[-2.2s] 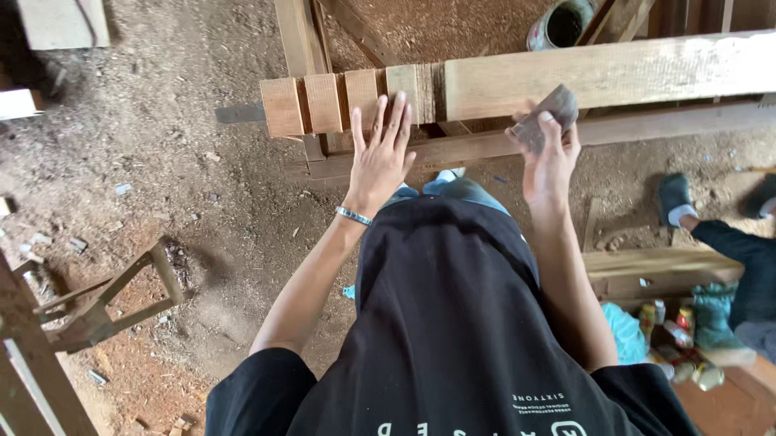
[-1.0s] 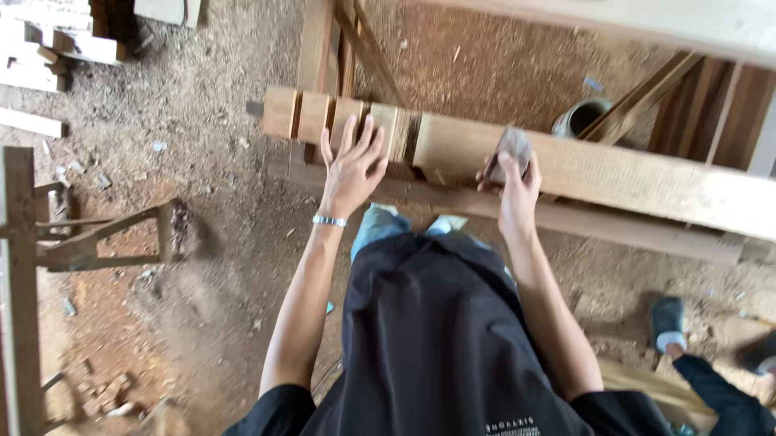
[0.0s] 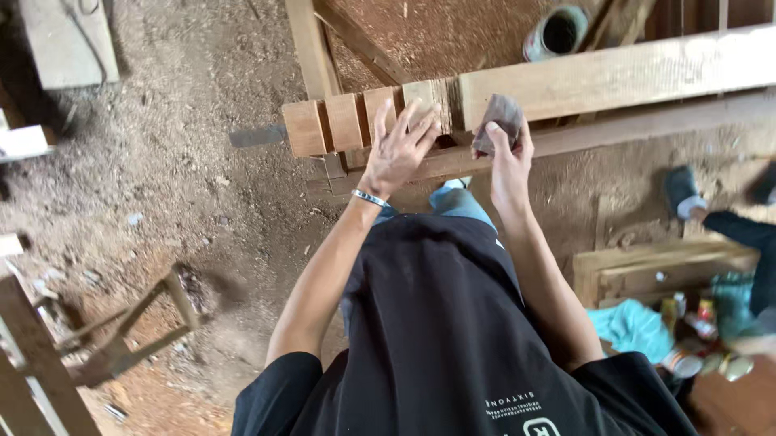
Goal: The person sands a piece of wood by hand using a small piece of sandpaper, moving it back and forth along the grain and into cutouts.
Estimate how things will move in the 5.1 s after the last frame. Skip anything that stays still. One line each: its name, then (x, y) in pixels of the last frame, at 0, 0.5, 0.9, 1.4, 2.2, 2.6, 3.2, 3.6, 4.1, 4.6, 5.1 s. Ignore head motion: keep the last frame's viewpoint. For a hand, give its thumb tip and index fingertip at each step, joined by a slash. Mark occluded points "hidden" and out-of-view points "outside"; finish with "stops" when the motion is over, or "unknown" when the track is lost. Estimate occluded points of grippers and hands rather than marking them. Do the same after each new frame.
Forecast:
small dark brown sandpaper: (498, 122) (492, 131) (480, 118) (436, 96) (359, 111) (369, 104) (375, 106) (386, 108) (387, 138) (387, 116) (390, 97)
left hand: (426, 140)/(437, 124) (409, 141)/(421, 128) (418, 146)/(410, 87) (361, 154)/(324, 84) (351, 141)/(321, 75) (360, 142)/(329, 74) (368, 136)/(339, 79) (370, 124)/(370, 111) (384, 142)/(379, 128) (381, 110)/(362, 88) (343, 97)/(341, 90)
right hand: (494, 127)/(496, 110) (484, 134)/(491, 117) (482, 121)/(482, 111) (434, 105)/(430, 87) (356, 145)/(356, 97) (396, 101)/(391, 73) (392, 114)/(409, 104) (399, 115)/(402, 101) (404, 132)/(406, 118) (395, 123)/(399, 90) (355, 138)/(380, 89)

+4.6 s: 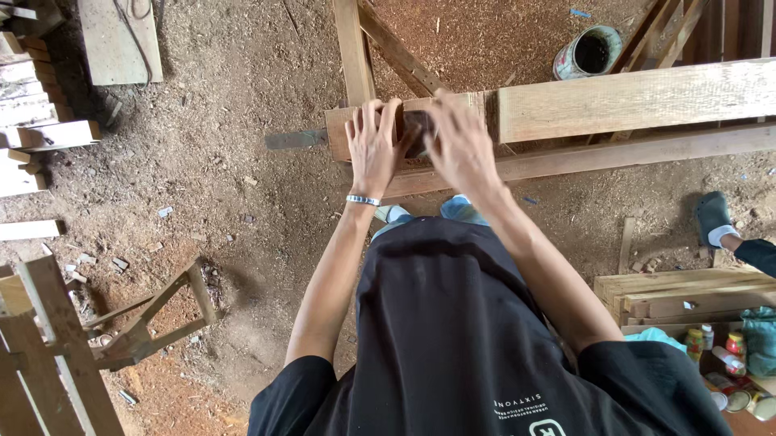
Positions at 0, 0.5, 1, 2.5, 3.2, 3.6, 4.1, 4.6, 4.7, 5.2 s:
small dark brown sandpaper: (418, 128) (422, 111) (403, 116) (401, 138) (398, 100) (397, 107) (404, 110) (395, 108) (399, 133) (404, 149)
left hand: (411, 123)/(395, 100) (375, 109)/(372, 102) (364, 115)/(362, 110) (356, 120)/(354, 110) (354, 120)/(352, 110) (354, 124)/(352, 111) stops
right hand: (426, 136)/(431, 104) (384, 149)/(413, 102) (371, 158)/(400, 113) (363, 188)/(394, 130) (364, 149)/(397, 100) (364, 157)/(394, 106) (370, 153)/(402, 106) (359, 167)/(392, 108) (366, 202)/(396, 135) (369, 211)/(398, 145)

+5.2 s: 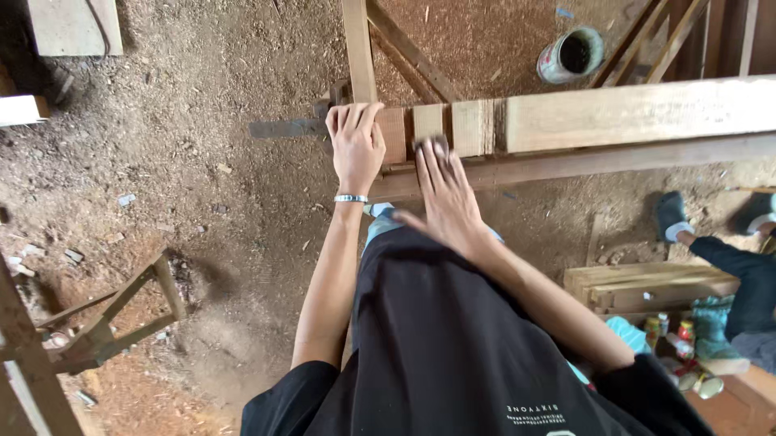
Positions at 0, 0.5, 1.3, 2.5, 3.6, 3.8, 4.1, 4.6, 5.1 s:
small dark brown sandpaper: (432, 148) (430, 141) (433, 129) (444, 137) (456, 136) (455, 113) (466, 140) (463, 150) (460, 149)
left hand: (373, 122)/(379, 105) (373, 122)/(378, 106) (374, 120)/(378, 103) (421, 137)/(420, 118) (464, 153)/(460, 126) (469, 140)/(461, 114) (473, 157)/(470, 131) (466, 172)/(466, 146) (469, 171)/(464, 145)
right hand: (390, 211)/(423, 143) (392, 196)/(421, 137) (399, 175)/(417, 126) (540, 105)/(549, 94) (574, 56)/(593, 99) (566, 64)/(589, 104) (568, 64)/(589, 104) (573, 50)/(589, 81) (573, 48)/(593, 82)

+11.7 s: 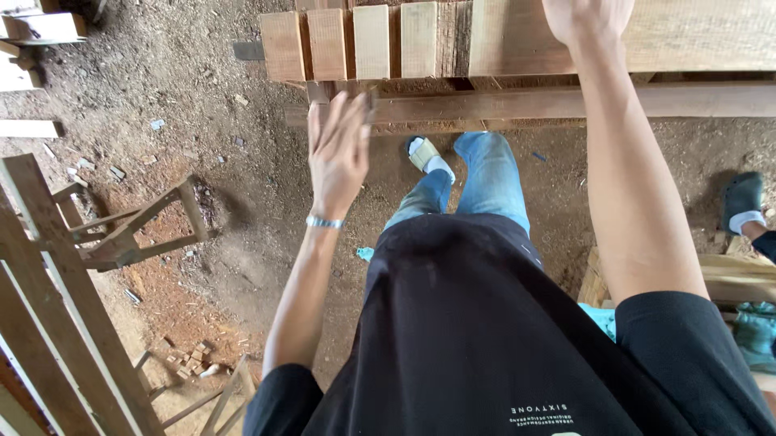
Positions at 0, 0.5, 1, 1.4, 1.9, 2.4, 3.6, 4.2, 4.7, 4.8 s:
small dark brown sandpaper: (355, 104) (363, 52) (349, 14) (345, 1) outside outside (344, 51) (335, 41) (339, 53) (339, 12)
left hand: (364, 121)/(361, 96) (374, 73)/(363, 43) (362, 44)/(351, 13) (358, 25)/outside outside (361, 8)/outside (355, 66)/(335, 35) (342, 53)/(322, 25) (352, 66)/(327, 36) (355, 34)/outside

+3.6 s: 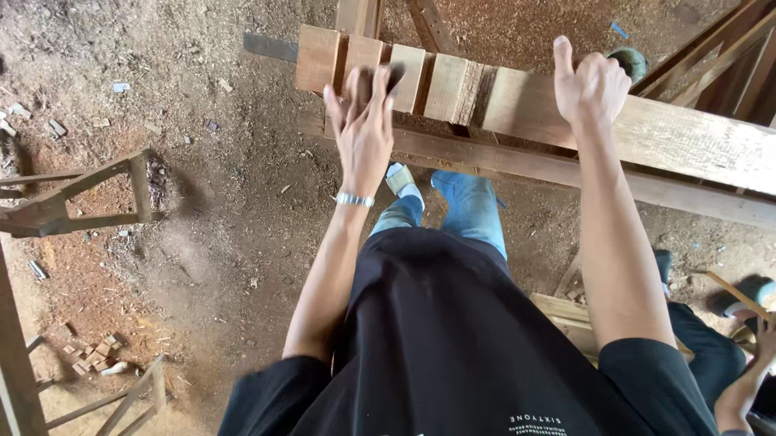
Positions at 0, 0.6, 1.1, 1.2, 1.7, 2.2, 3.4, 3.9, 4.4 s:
small dark brown sandpaper: (386, 80) (385, 71) (382, 81) (392, 45) (401, 46) (398, 51) (414, 30) (406, 32) hidden
left hand: (391, 97)/(382, 64) (388, 83)/(379, 54) (389, 96)/(378, 64) (399, 68)/(387, 31) (406, 64)/(393, 28) (409, 69)/(396, 36) (419, 52)/(407, 14) (418, 50)/(408, 15) unknown
right hand: (563, 40)/(579, 93) (571, 35)/(588, 83) (584, 21)/(600, 72) (586, 16)/(602, 68) (598, 5)/(612, 57) (603, 4)/(616, 57) (605, 7)/(626, 56) outside/(623, 45) outside/(628, 44)

